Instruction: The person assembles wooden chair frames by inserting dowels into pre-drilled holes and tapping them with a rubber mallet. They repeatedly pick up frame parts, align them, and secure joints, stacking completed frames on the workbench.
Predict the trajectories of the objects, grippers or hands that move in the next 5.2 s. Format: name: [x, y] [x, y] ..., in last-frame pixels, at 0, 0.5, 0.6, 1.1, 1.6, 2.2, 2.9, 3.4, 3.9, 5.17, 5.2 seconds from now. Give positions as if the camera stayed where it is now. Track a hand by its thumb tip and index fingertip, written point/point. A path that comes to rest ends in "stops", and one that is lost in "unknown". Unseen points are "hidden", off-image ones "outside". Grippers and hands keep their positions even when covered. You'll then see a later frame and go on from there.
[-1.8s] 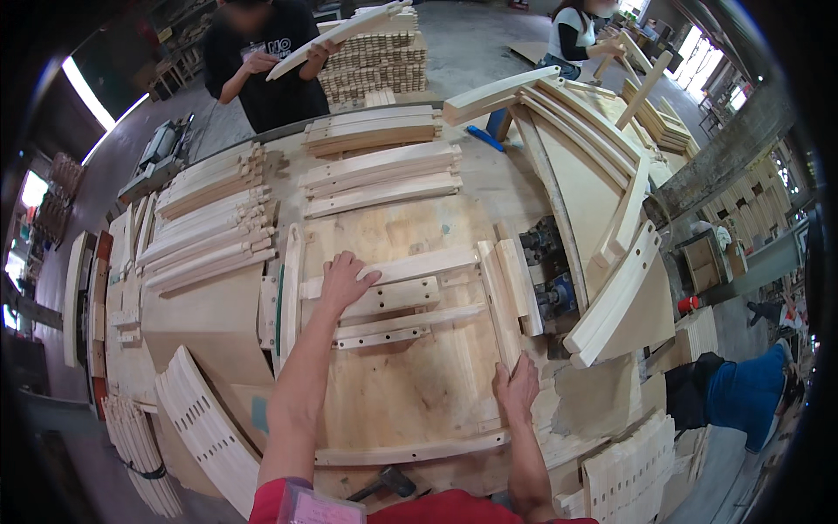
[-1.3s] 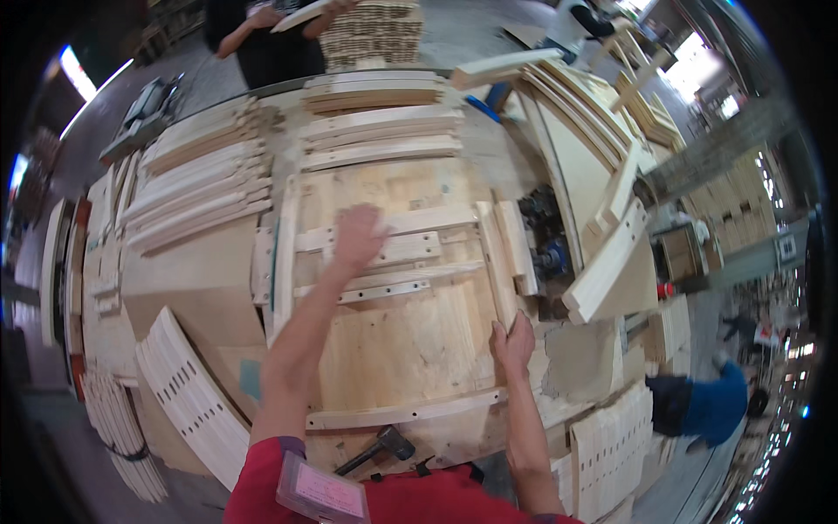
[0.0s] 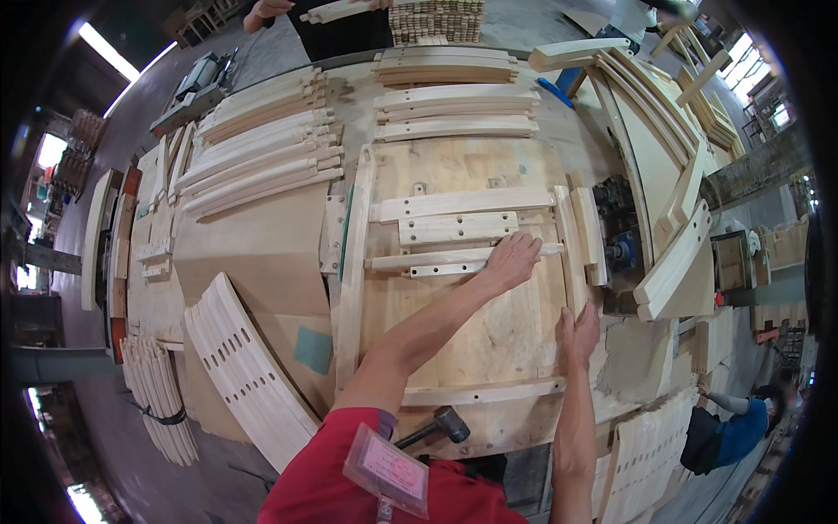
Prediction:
curved wooden chair post: [355, 259] [355, 259] [355, 259] [355, 259] [355, 259] [355, 259] [355, 259] [355, 259] [355, 259] [361, 244] [358, 242]
left hand: [540, 260]/[538, 246] [539, 256]/[542, 239] [543, 257]/[546, 239] [532, 258]/[535, 242] [524, 259]/[530, 244] [526, 256]/[527, 240] [525, 258]/[527, 241] [523, 261]/[525, 246] [530, 258]/[530, 247] [370, 319]/[342, 298] [368, 321]/[340, 300]
right hand: [566, 309]/[587, 299] [570, 304]/[592, 293] [573, 306]/[595, 295] [565, 306]/[583, 294] [559, 317]/[579, 306] [556, 313]/[578, 303] [551, 314]/[574, 304] [550, 320]/[570, 309] [556, 318]/[581, 306] [443, 210]/[463, 188] [435, 211]/[455, 191]

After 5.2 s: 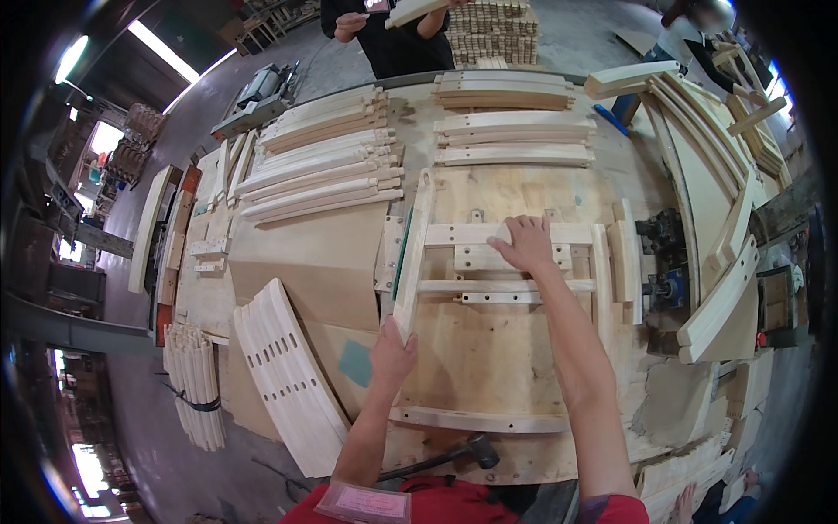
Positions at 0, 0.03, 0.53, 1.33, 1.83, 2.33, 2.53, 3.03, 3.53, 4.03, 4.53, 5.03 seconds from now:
black rubber mallet: [470, 451] [470, 451] [470, 451] [338, 254] [320, 273] [300, 159] [92, 245] [159, 132] [410, 194] [294, 185] [370, 318] [378, 176]
wide wooden rail with drilled holes: [508, 234] [506, 230] [514, 216] [514, 229] [505, 230] [506, 227] [508, 231] [515, 220] [501, 216] [514, 232] [495, 228] [511, 227]
left hand: [415, 334]/[390, 311] [412, 335]/[387, 313] [458, 418]/[451, 398] [377, 349]/[366, 323] [325, 326]/[337, 322] [326, 248]/[327, 227] [73, 287]/[90, 208] [207, 159]/[271, 148] [396, 236]/[384, 246] [355, 272]/[360, 286] [372, 359]/[361, 357] [398, 232]/[393, 242]
right hand: [494, 235]/[515, 213] [486, 235]/[507, 216] [495, 219]/[515, 201] [494, 236]/[513, 218] [452, 250]/[472, 219] [455, 247]/[470, 218] [456, 248]/[470, 220] [463, 246]/[481, 213] [462, 263]/[470, 194] [474, 273]/[483, 207] [459, 277]/[462, 207] [473, 281]/[481, 215]

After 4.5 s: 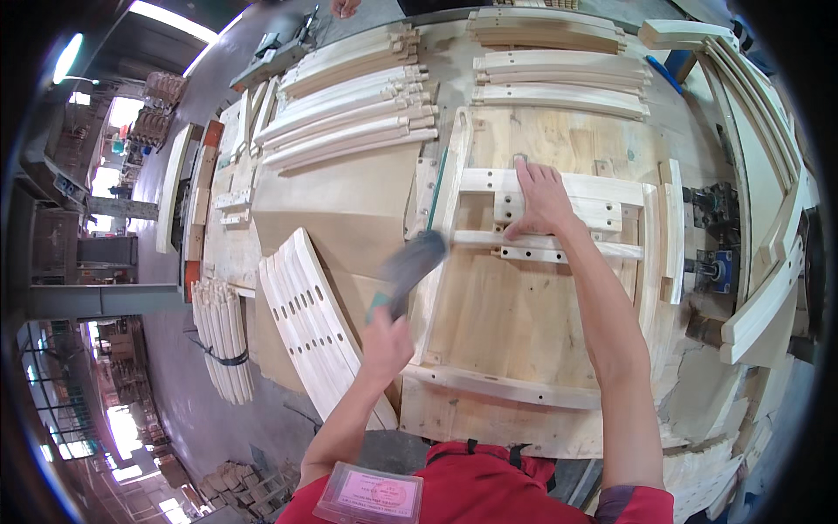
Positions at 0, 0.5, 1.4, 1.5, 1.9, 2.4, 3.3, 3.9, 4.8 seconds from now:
black rubber mallet: [409, 271] [429, 113] [491, 429] [490, 427] [503, 428] [536, 416] [502, 422] stops
wide wooden rail with drilled holes: [553, 185] [570, 185] [617, 174] [660, 136] hidden hidden hidden hidden hidden
narrow wooden slat: [547, 244] [547, 244] [607, 256] [645, 231] hidden [768, 109] stops
curved wooden chair post: [651, 266] [651, 266] [719, 318] [755, 322] hidden [807, 230] stops
curved wooden chair post: [440, 236] [440, 236] [473, 283] [496, 253] [705, 16] [703, 25] stops
curved wooden chair post: [767, 296] [767, 296] [767, 296] [767, 296] [767, 296] [780, 331] [735, 450] [658, 278] [665, 296]
curved wooden chair post: [283, 341] [283, 341] [283, 341] [283, 341] [283, 341] [283, 341] [265, 385] [434, 242] [435, 240]
left hand: [406, 319]/[394, 315] [446, 179]/[440, 189] [464, 462]/[462, 451] [465, 460]/[466, 448] [481, 469]/[470, 456] [521, 445]/[508, 438] [306, 419]/[299, 410] [437, 322]/[412, 289] [357, 141]/[361, 127]
right hand: [511, 234]/[520, 157] [526, 241]/[540, 168] [667, 422]/[689, 398] [690, 428]/[715, 402] [805, 268]/[806, 266] unknown

